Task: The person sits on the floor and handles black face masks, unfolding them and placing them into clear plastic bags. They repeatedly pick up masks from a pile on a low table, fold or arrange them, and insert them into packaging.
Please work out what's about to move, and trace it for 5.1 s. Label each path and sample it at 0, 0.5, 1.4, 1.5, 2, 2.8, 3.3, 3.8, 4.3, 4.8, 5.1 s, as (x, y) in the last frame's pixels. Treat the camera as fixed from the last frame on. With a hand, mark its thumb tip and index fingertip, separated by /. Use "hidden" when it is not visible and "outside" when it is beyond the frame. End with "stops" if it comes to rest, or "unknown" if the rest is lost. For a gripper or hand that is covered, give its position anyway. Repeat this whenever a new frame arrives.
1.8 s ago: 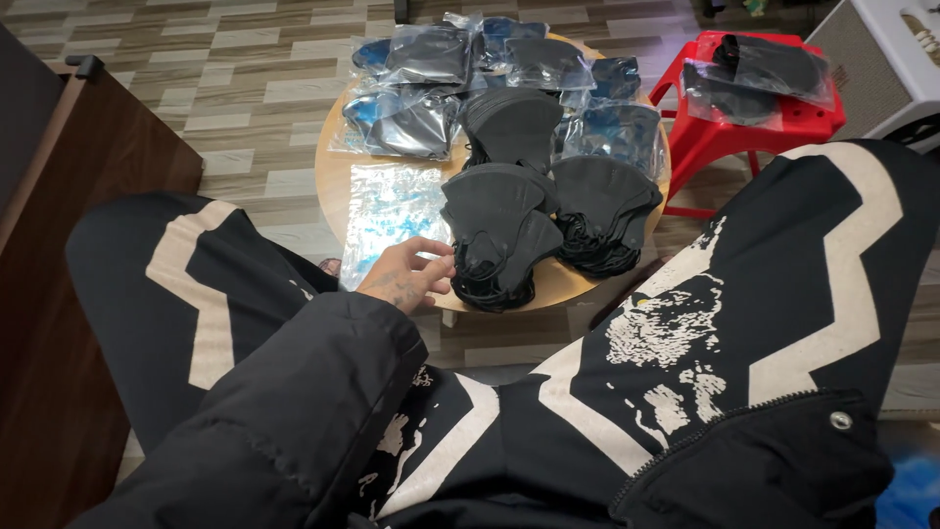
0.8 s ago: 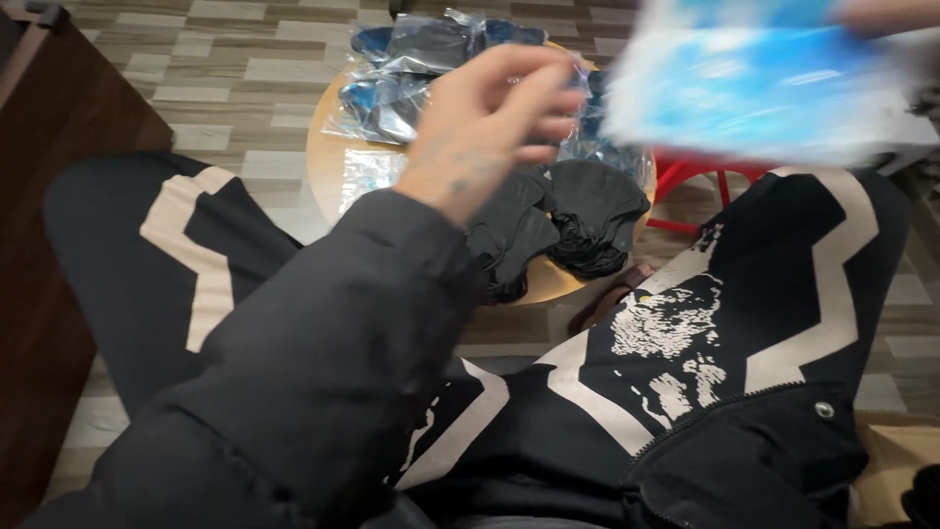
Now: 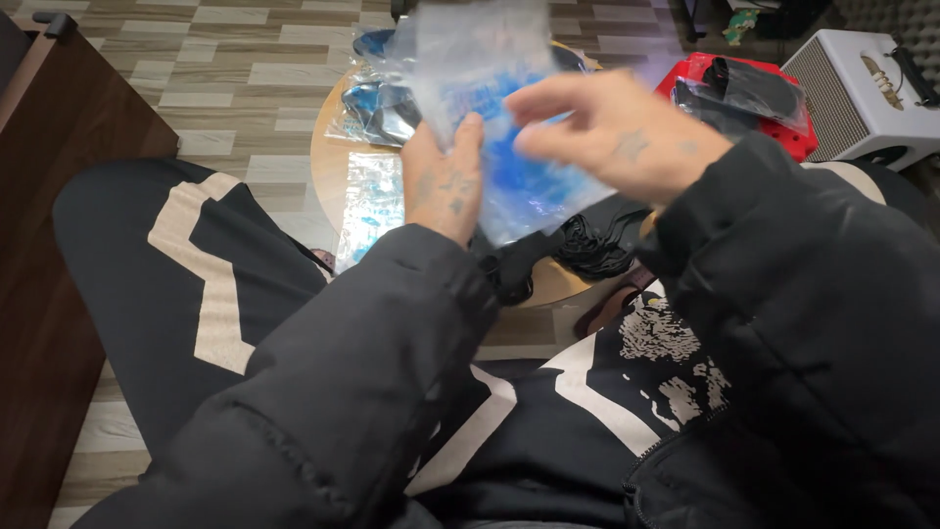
stack of clear plastic bags with blue print: (499, 129) (532, 157) (347, 167) (363, 189) (402, 214) (387, 243) stops
black face mask: (507, 215) (507, 215) (507, 215) (507, 215) (507, 215) (507, 215) (507, 215) (507, 215) (499, 211) (499, 214) (526, 155)
left hand: (472, 117)/(469, 105) (506, 114)/(476, 125) (328, 162)/(306, 169) (339, 178)/(316, 194) (386, 189)/(336, 176) (387, 158)/(364, 161) (421, 183)/(415, 248) (439, 201)/(433, 243) (460, 234)/(450, 254) (480, 280)/(466, 278) (484, 279)/(472, 272)
right hand: (525, 142)/(512, 101) (554, 139)/(560, 142) (651, 174)/(657, 161) (656, 174)/(659, 162) (634, 185)/(641, 169) (586, 206)/(585, 193) (565, 208)/(572, 190) (559, 208)/(572, 185) (511, 224)/(536, 177) (528, 192)/(542, 167) (574, 143)/(571, 131)

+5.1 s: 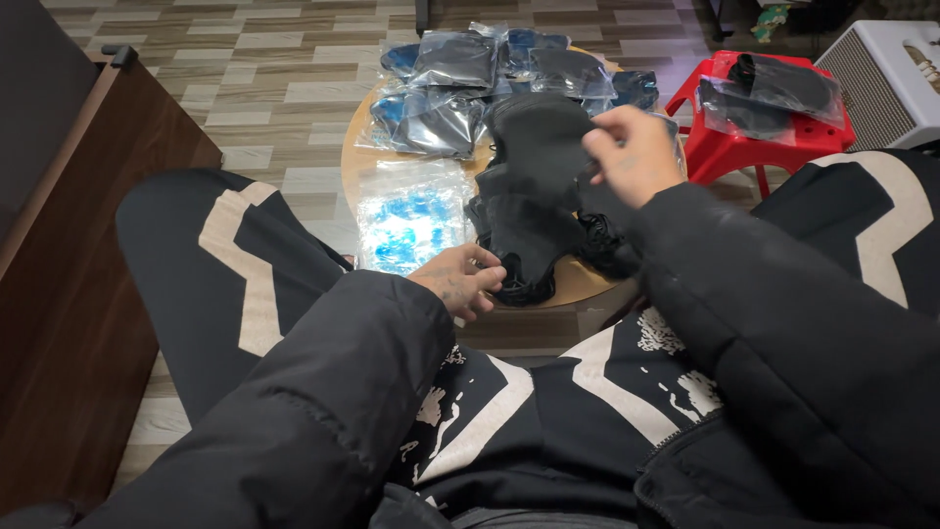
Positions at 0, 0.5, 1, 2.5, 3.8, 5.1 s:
black face mask: (543, 151) (512, 222) (465, 224) (468, 230) (464, 232) (446, 230)
left hand: (504, 271)/(494, 266) (541, 200)/(522, 211) (471, 211)/(454, 219) (469, 215)/(454, 225) (457, 219)/(449, 225) (446, 219)/(430, 228)
right hand: (592, 139)/(588, 128) (545, 207)/(544, 194) (567, 221)/(570, 212) unknown

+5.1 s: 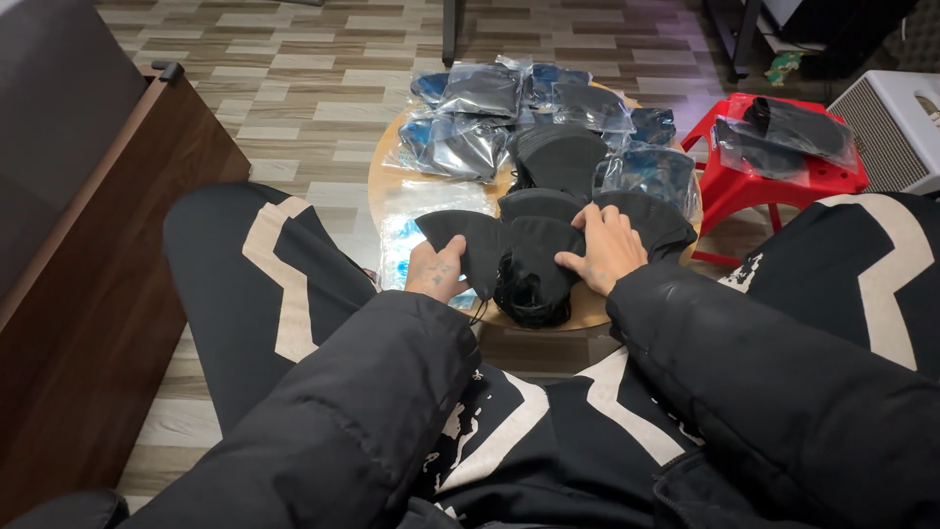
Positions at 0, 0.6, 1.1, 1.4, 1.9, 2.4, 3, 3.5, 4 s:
black face mask: (543, 247) (565, 232) (524, 260) (532, 258) (533, 261) (541, 257) (480, 249) (491, 255) (492, 250)
black face mask: hidden hidden hidden hidden hidden hidden (551, 249) (551, 249) (590, 238)
left hand: (469, 237)/(451, 244) (476, 241)/(460, 250) (516, 234)/(504, 239) (512, 205)/(514, 236) (516, 218)/(510, 242) (484, 197)/(513, 196) (456, 230)/(448, 245) (471, 234)/(461, 247) (473, 229)/(461, 243)
right hand: (560, 261)/(579, 230) (592, 204)/(591, 195) (541, 247)/(531, 234) (545, 239)/(550, 227) (545, 222)/(540, 227) (550, 218)/(545, 234) (567, 254)/(581, 227) (564, 253)/(583, 228) (616, 211)/(617, 203)

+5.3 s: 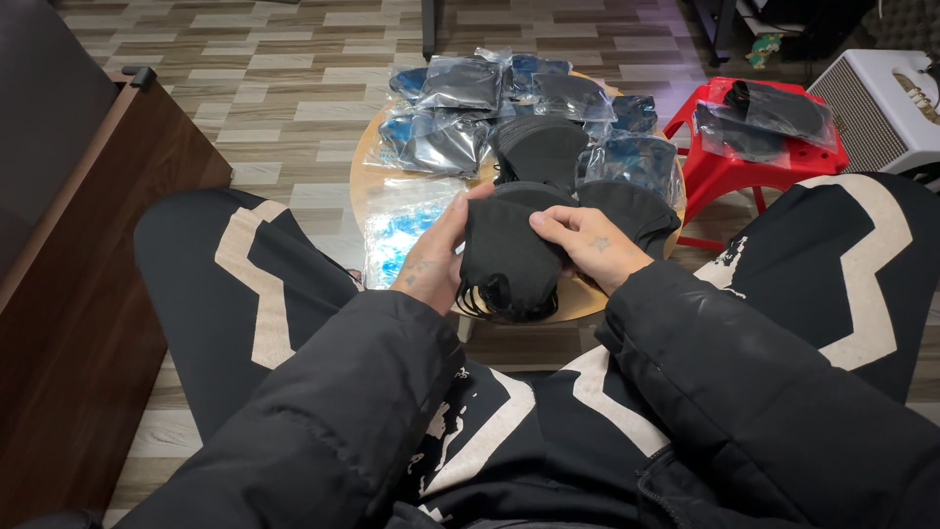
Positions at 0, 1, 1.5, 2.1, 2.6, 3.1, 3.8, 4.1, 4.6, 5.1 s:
black face mask: (511, 247) (462, 244) (470, 247) (468, 248) hidden hidden hidden hidden hidden hidden
black face mask: hidden (528, 248) (528, 248) (539, 233) (509, 262) (512, 257) (509, 247) (513, 248) (458, 243) (457, 245)
left hand: (464, 195)/(492, 186) (442, 227)/(434, 241) (453, 228)/(443, 238) (456, 229)/(445, 238) (488, 225)/(482, 234) (510, 216)/(505, 239) (454, 191)/(480, 180) (458, 197)/(485, 187) (443, 223)/(436, 240) (437, 229)/(425, 241)
right hand: (531, 220)/(525, 235) (541, 250)/(546, 229) (540, 262)/(556, 224) (568, 206)/(568, 200) (523, 227)/(521, 217) (525, 217)/(536, 219) (527, 211)/(524, 227) (525, 209)/(522, 228) (541, 226)/(544, 224) (540, 264)/(559, 226)

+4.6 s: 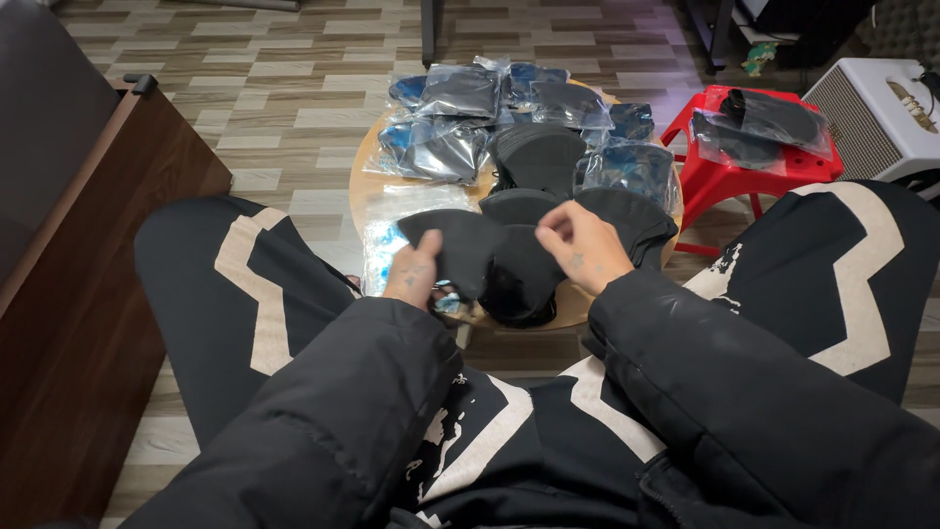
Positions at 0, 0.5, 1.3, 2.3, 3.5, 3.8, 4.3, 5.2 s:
black face mask: (526, 254) (526, 254) (552, 246) (506, 262) (473, 253) (474, 253) (474, 253) hidden
black face mask: hidden hidden hidden hidden (534, 249) (534, 249) (537, 245) (499, 261)
left hand: (442, 227)/(435, 245) (436, 233)/(424, 245) (444, 230)/(429, 241) (485, 213)/(482, 237) (444, 237)/(432, 246) (451, 232)/(437, 240) (454, 232)/(437, 237) (485, 226)/(475, 231)
right hand: (540, 230)/(543, 229) (539, 268)/(558, 230) (573, 217)/(569, 214) (519, 223)/(521, 233) (537, 257)/(546, 234) (536, 267)/(551, 230) (549, 240)/(558, 226) (513, 233)/(508, 220)

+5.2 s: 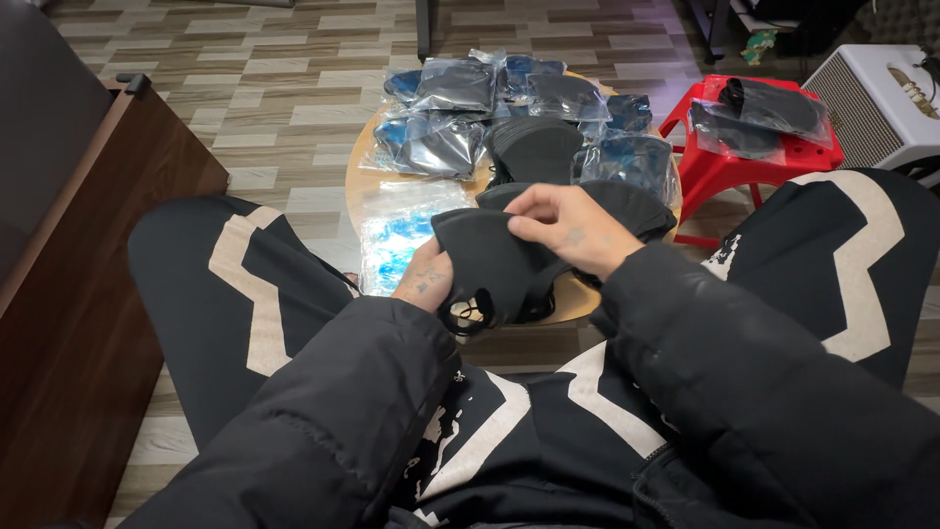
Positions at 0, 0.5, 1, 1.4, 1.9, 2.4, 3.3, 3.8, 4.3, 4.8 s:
black face mask: (496, 257) (503, 256) (502, 246) (502, 245) (461, 250) (466, 249) hidden hidden hidden hidden
black face mask: hidden hidden hidden hidden (527, 248) (527, 248) (500, 254) (506, 255) (501, 245) (500, 247)
left hand: (482, 223)/(472, 227) (463, 189)/(477, 228) (442, 193)/(470, 183) (465, 195)/(485, 203) (430, 238)/(423, 249) (449, 229)/(436, 241) (485, 222)/(475, 223) (477, 198)/(480, 228) (441, 193)/(470, 184) (489, 215)/(490, 230)
right hand: (510, 229)/(505, 216) (520, 222)/(530, 217) (521, 210)/(517, 231) (515, 201)/(513, 219) (536, 264)/(545, 229) (541, 257)/(557, 220) (516, 229)/(520, 220) (523, 223)/(534, 217) (521, 211)/(516, 232) (516, 201)/(513, 217)

